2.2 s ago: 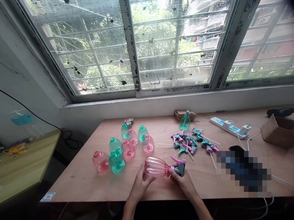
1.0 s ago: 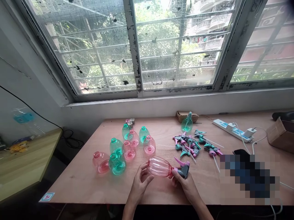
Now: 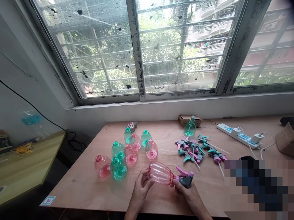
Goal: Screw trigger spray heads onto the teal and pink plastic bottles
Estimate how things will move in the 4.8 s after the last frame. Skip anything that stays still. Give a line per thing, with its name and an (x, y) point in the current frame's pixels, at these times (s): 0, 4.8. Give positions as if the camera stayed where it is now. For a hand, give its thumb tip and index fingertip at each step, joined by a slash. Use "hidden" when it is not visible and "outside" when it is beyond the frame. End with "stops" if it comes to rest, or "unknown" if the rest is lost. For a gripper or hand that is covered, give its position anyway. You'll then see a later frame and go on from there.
pink bottle with pink trigger spray head: (166, 174) (204, 125)
left hand: (154, 180)/(152, 170) (125, 167)/(112, 162)

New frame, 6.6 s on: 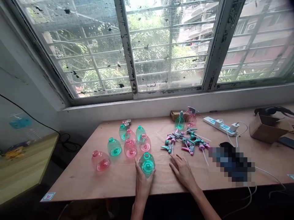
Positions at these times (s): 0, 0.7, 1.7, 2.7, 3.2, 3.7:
teal plastic bottle: (147, 164) (149, 164) (142, 162) (137, 162) (139, 164) (147, 167)
teal and grey trigger spray head: (168, 147) (168, 147) (168, 147) (167, 167) (173, 172) (176, 161)
pink and grey trigger spray head: (171, 137) (170, 145) (174, 143) stops
left hand: (152, 168)/(135, 158) (151, 170)/(144, 157) (130, 161)/(137, 157) (123, 162)/(133, 157) (124, 161)/(135, 157) (134, 162)/(138, 156)
right hand: (171, 163)/(169, 156) (171, 147)/(174, 143) (174, 153)/(179, 147) (173, 166)/(172, 171) (176, 170)/(178, 179) (186, 157)/(177, 163)

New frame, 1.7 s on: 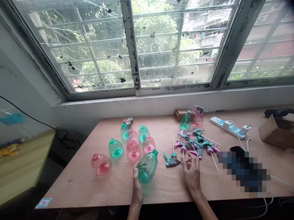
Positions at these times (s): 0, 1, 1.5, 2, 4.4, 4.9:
teal plastic bottle: (147, 167) (141, 168) (144, 170) (153, 174) (160, 175) (159, 176)
teal and grey trigger spray head: (172, 161) (182, 182) (193, 193) (193, 173) (190, 181) (186, 182)
left hand: (134, 167)/(141, 161) (127, 167)/(137, 161) (128, 167)/(139, 162) (139, 168)/(143, 161) (178, 204)/(167, 183) (157, 184)/(153, 169)
right hand: (183, 158)/(187, 151) (183, 174)/(182, 179) (188, 179)/(190, 190) (197, 163)/(187, 170) (180, 180)/(176, 172) (175, 182)/(172, 174)

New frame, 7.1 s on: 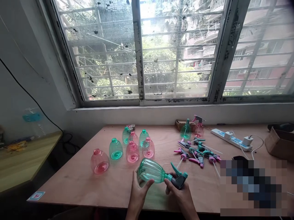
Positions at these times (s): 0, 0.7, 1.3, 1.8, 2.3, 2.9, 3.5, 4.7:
teal and grey trigger spray head: (178, 178) (177, 175) stops
right hand: (166, 177)/(168, 175) (166, 175)/(167, 176) (165, 176)/(165, 176) (169, 173)/(169, 175) (167, 173)/(168, 174) (167, 173)/(168, 173) (170, 171)/(170, 173) (168, 173)/(168, 174)

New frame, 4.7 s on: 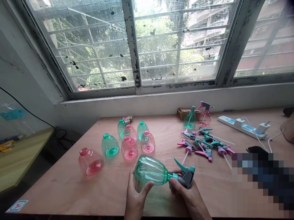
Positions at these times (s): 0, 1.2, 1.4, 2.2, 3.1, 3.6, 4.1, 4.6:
left hand: (152, 180)/(140, 164) (153, 180)/(142, 163) (150, 178)/(140, 164) (153, 180)/(141, 163) (148, 176)/(137, 161) stops
right hand: (171, 176)/(172, 175) (175, 172)/(176, 173) (171, 177)/(172, 174) (173, 173)/(174, 173) (168, 178)/(169, 173) (168, 178)/(169, 172) (170, 176)/(171, 174) (171, 175)/(172, 173)

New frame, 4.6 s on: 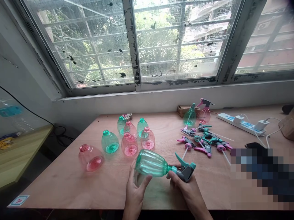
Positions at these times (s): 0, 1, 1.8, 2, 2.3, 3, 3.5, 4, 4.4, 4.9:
teal plastic bottle: (152, 164) (151, 163) (150, 165) (153, 163) (154, 165) (158, 163) (157, 163) (158, 163) (155, 162) (154, 163)
teal and grey trigger spray head: (185, 170) (184, 171) (185, 172) (186, 169) (185, 169) (189, 167) (189, 167) (190, 166) (187, 167) (187, 167)
left hand: (149, 172)/(140, 157) (149, 171)/(139, 158) (148, 172)/(137, 156) (150, 171)/(138, 156) (150, 172)/(141, 158) (154, 174)/(144, 157) stops
right hand: (170, 170)/(171, 168) (169, 172)/(169, 168) (170, 172)/(170, 168) (170, 170)/(171, 166) (171, 169)/(171, 167) (175, 167)/(175, 168) (176, 167)/(176, 168) (176, 166)/(176, 167) (173, 167)/(172, 166) (172, 169)/(171, 169)

